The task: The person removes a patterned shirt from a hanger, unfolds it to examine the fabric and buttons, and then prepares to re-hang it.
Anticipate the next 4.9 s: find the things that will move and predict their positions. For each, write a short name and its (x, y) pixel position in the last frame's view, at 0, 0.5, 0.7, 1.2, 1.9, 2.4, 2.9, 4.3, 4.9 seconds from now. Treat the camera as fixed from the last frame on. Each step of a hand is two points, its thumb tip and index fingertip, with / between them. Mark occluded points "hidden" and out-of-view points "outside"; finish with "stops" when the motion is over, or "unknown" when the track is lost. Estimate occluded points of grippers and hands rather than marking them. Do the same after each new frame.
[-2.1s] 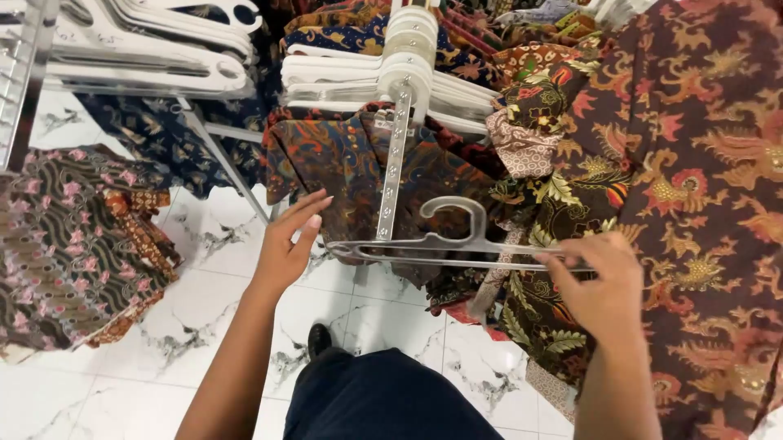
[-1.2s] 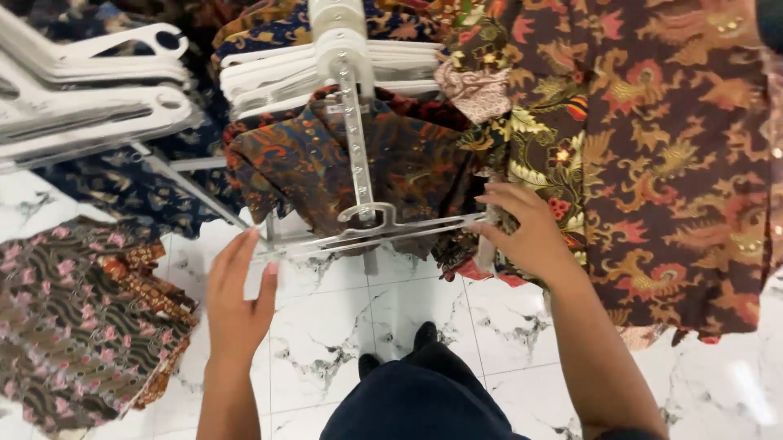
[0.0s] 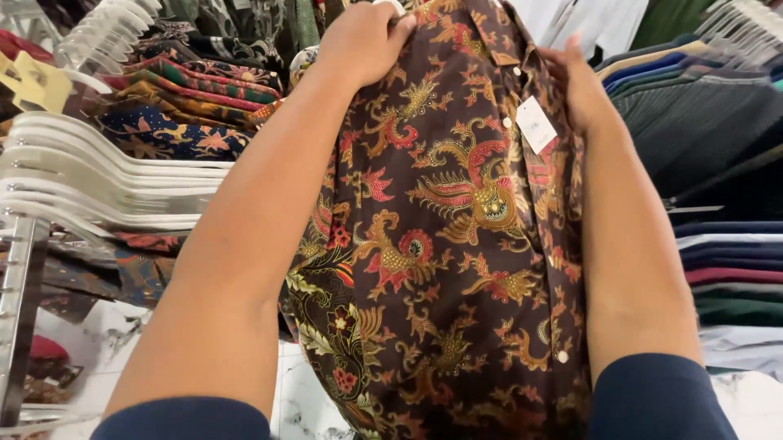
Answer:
brown batik shirt with red and gold bird pattern: (459, 226) (479, 199) (486, 207) (523, 230) hidden outside outside outside outside
left hand: (410, 21)/(391, 38) outside outside/(503, 27) outside/(490, 14) (471, 290)/(485, 155) outside outside outside outside
right hand: (570, 36)/(530, 58) (525, 31)/(509, 47) (515, 54)/(502, 48) (573, 49)/(607, 44) (778, 435)/outside outside outside outside outside

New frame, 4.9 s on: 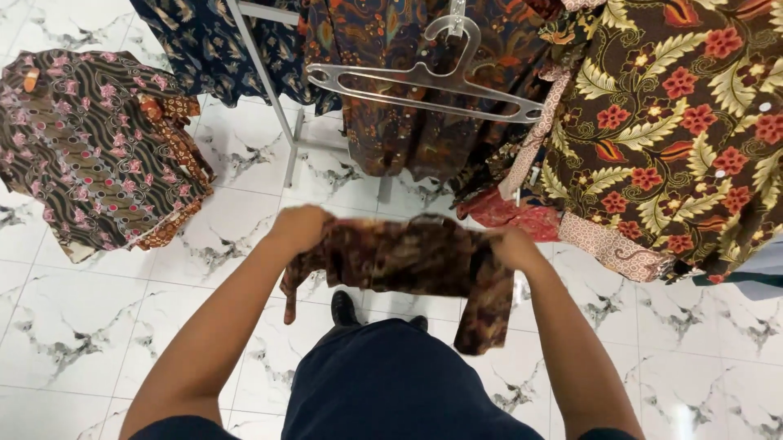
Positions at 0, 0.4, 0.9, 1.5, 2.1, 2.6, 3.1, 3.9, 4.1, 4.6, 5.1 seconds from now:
brown batik shirt with red and gold bird pattern: (404, 259) (399, 207) (422, 219) (423, 244) (405, 271) (398, 199) (380, 257) (406, 234) (419, 232) (414, 231) (372, 234)
left hand: (329, 230)/(330, 229) (326, 250)/(330, 246) (330, 181)/(344, 157) (331, 196)/(345, 182) (332, 256)/(335, 255) (325, 249)/(336, 246) (321, 261)/(328, 234) (363, 219)/(369, 210) (379, 214)/(382, 212) (388, 212)/(384, 224) (377, 206)/(377, 212)
right hand: (492, 246)/(484, 246) (491, 280)/(475, 274) (520, 199)/(514, 173) (519, 217)/(510, 199) (498, 278)/(484, 279) (496, 269)/(475, 260) (457, 253)/(422, 232) (478, 245)/(456, 227) (491, 243)/(467, 229) (473, 219)/(469, 198) (454, 100)/(460, 71)

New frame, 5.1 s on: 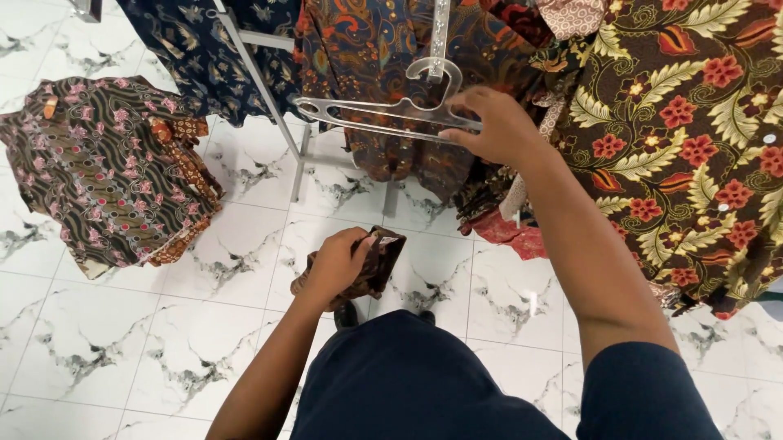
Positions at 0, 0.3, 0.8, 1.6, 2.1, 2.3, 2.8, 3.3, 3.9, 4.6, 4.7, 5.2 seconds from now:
clear plastic hanger: (414, 116) (415, 113) (465, 165) (475, 249) (462, 251) (455, 259) (441, 294) (443, 291) (464, 289) (461, 283) (465, 279) (432, 235)
brown batik shirt with red and gold bird pattern: (367, 265) (368, 273) (375, 264) (386, 228) (385, 256) (385, 270) (381, 279) (399, 278) (419, 272) (397, 268) (400, 265) (401, 231)
left hand: (371, 237)/(372, 242) (374, 251)/(372, 250) (369, 230)/(373, 231) (382, 197)/(386, 201) (403, 236)/(404, 237) (410, 247)/(411, 250) (428, 273)/(423, 269) (417, 269)/(407, 259) (350, 241)/(349, 235) (315, 238)/(320, 215) (327, 230)/(334, 197) (401, 196)/(414, 178)
right hand: (445, 134)/(451, 104) (443, 117)/(438, 120) (482, 175)/(484, 178) (488, 253)/(494, 268) (472, 252)/(479, 258) (466, 257)/(470, 260) (449, 298)/(447, 294) (439, 293)/(439, 293) (467, 293)/(467, 292) (459, 286)/(460, 283) (457, 279)/(458, 277) (422, 238)/(425, 237)

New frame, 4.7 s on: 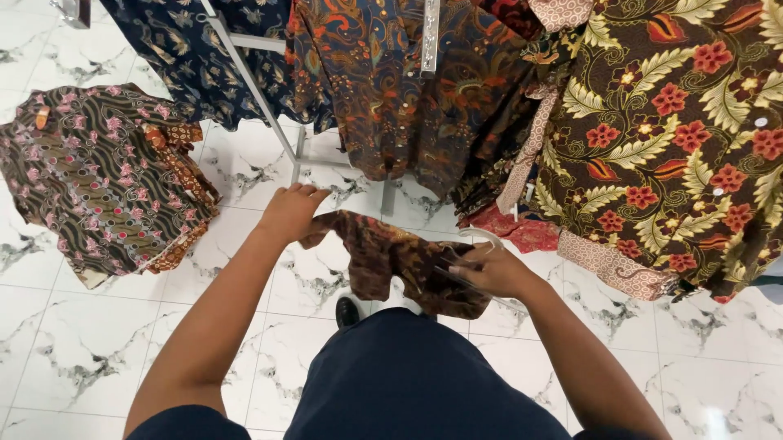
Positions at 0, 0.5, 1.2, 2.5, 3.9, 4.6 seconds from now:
clear plastic hanger: (462, 271) (428, 230) (397, 216) (379, 180) (422, 140) (430, 127)
brown batik shirt with red and gold bird pattern: (398, 260) (398, 227) (383, 216) (416, 215) (398, 187) (410, 176)
left hand: (324, 228)/(330, 195) (396, 192)/(408, 172) (376, 167)/(374, 163) (348, 133)/(346, 133) (368, 164)/(372, 128) (332, 153)/(315, 118)
right hand: (455, 272)/(456, 270) (419, 233)/(422, 232) (418, 209)/(411, 184) (469, 269)/(471, 272) (458, 163)/(482, 148) (494, 154)/(516, 140)

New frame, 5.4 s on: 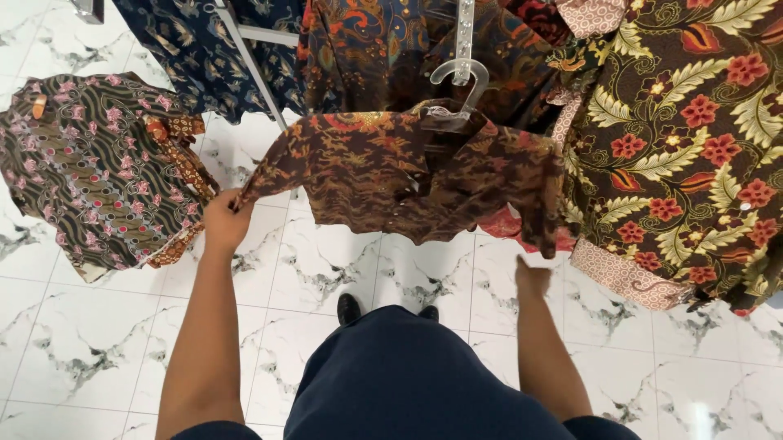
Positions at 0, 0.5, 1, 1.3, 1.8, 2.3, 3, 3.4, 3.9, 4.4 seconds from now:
brown batik shirt with red and gold bird pattern: (410, 175) (410, 170) (413, 167) (421, 178) (435, 204) (429, 187) (417, 181) stops
left hand: (248, 202)/(254, 203) (261, 214)/(255, 212) (271, 228)/(245, 230) (366, 241)/(354, 219) (404, 242)/(400, 223) (409, 247)/(409, 239) (415, 256)/(414, 251) (414, 259)/(414, 251) (415, 253)/(414, 245) (409, 254)/(416, 245)
right hand: (513, 255)/(524, 271) (416, 185)/(426, 203) (428, 214)/(431, 214) (437, 244)/(437, 247) (435, 289)/(438, 294) (429, 269)/(431, 273) (421, 259)/(421, 259) stops

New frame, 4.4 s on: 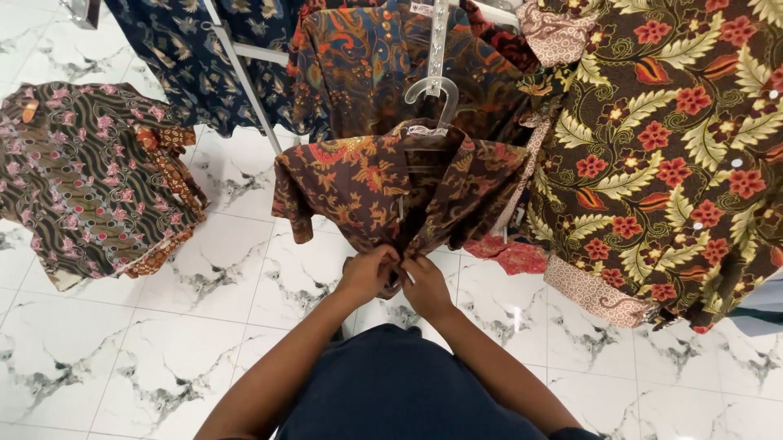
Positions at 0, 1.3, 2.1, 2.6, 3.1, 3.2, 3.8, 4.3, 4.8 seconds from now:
left hand: (388, 267)/(395, 258) (407, 266)/(413, 256) (401, 271)/(410, 263) (396, 240)/(400, 219) (393, 234)/(391, 218) (396, 239)/(394, 224) (401, 250)/(398, 241) (402, 241)/(400, 235) (405, 236)/(405, 229)
right hand: (402, 269)/(400, 268) (424, 262)/(435, 267) (421, 258)/(429, 257) (399, 283)/(401, 273) (408, 273)/(408, 269) (413, 266)/(411, 262) (438, 221)/(443, 223) (434, 231)/(439, 233) (415, 239)/(419, 237)

